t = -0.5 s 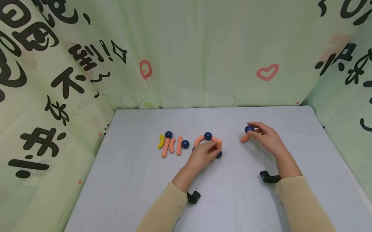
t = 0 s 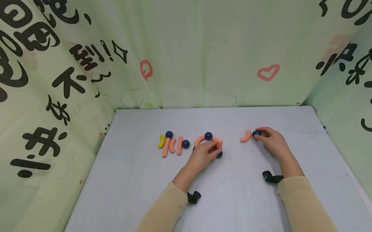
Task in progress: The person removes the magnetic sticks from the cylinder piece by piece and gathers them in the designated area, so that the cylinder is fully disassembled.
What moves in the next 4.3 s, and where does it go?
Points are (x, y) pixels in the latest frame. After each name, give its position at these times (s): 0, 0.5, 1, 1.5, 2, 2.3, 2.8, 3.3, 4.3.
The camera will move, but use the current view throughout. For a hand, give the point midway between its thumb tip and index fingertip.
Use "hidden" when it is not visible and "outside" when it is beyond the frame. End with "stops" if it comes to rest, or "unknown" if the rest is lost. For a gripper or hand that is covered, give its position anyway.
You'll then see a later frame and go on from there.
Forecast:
straight pink magnetic stick: (220, 145) (220, 145) (220, 144) (220, 145) (219, 146) (219, 146) (220, 144) (227, 142) (264, 135)
right hand: (258, 131) (257, 132) (261, 128) (232, 138) (223, 144) (223, 145) (224, 142) (230, 138) (268, 129)

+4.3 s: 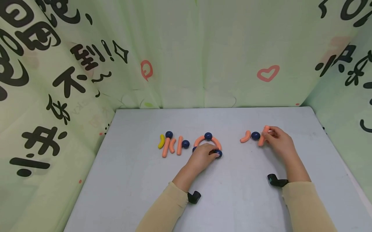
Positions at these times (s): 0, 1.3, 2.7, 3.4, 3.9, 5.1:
dark blue magnetic ball: (208, 137) (208, 137) (214, 139) (216, 140) stops
curved pink magnetic stick: (198, 140) (198, 140) (203, 139) (206, 138) stops
curved pink magnetic stick: (217, 142) (217, 142) (220, 145) (220, 146) (221, 146) (222, 149)
left hand: (224, 151) (208, 149) (211, 157) stops
right hand: (268, 129) (267, 131) (221, 155) stops

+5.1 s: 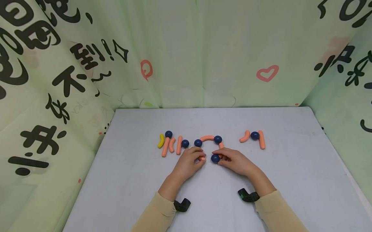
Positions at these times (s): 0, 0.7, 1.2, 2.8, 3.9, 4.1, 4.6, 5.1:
dark blue magnetic ball: (215, 159) (214, 158) (213, 158) (265, 134) stops
left hand: (210, 157) (211, 158) (211, 157) (210, 158) (211, 158) (210, 158) (207, 151) (205, 144)
right hand: (219, 157) (218, 157) (218, 157) (268, 132) (272, 133) (272, 130) (241, 138) (228, 146)

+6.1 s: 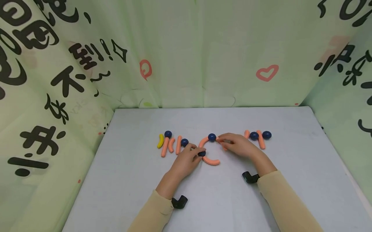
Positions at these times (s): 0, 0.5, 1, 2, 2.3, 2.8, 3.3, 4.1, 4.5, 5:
dark blue magnetic ball: (202, 153) (203, 155) (204, 156) (204, 157) (204, 157) (204, 157) (204, 156) (204, 157) (206, 155) (210, 155)
dark blue magnetic ball: (212, 137) (208, 137) (206, 138) (204, 138) stops
curved pink magnetic stick: (211, 162) (214, 162) (214, 162) (215, 162) (217, 158) (238, 149) (247, 148) stops
curved pink magnetic stick: (223, 143) (218, 139) (218, 139) (215, 138) (215, 138) (215, 138) (215, 138) (215, 138) (214, 136) (214, 135)
right hand: (224, 140) (222, 140) (219, 157) (215, 161) (218, 158) (237, 149) (246, 145) (223, 152) (212, 154) (212, 155)

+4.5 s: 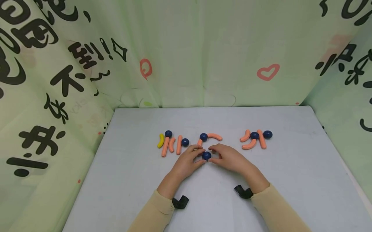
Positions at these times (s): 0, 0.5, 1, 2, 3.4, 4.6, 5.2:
dark blue magnetic ball: (206, 155) (210, 155) (217, 158) (218, 159) (249, 142) (270, 142) (271, 143)
dark blue magnetic ball: (203, 137) (203, 137) (202, 143) (199, 148) (198, 148) (201, 150) (201, 151)
curved pink magnetic stick: (200, 144) (202, 146) (207, 155) (207, 159) (207, 159) (209, 159) (211, 159)
curved pink magnetic stick: (215, 136) (215, 135) (211, 136) (205, 139) (204, 138) stops
right hand: (213, 154) (212, 154) (218, 157) (219, 158) (250, 141) (273, 140) (264, 137)

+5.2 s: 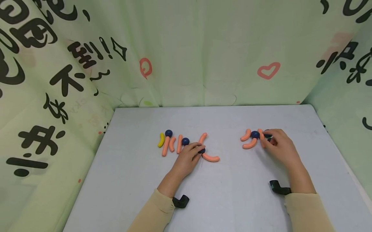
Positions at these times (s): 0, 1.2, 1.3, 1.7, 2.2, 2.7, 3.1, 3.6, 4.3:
dark blue magnetic ball: (202, 150) (202, 154) (202, 154) (202, 154) (202, 153) (203, 153) (203, 153) (208, 156) (209, 157)
curved pink magnetic stick: (211, 159) (213, 156) (213, 156) (214, 157) (214, 156) (231, 151) (249, 149) stops
curved pink magnetic stick: (202, 138) (196, 141) (196, 141) (197, 141) (196, 141) (198, 141) (198, 142) (199, 147) (198, 148)
right hand: (265, 136) (215, 156) (215, 156) (215, 156) (216, 156) (232, 151) (250, 149) stops

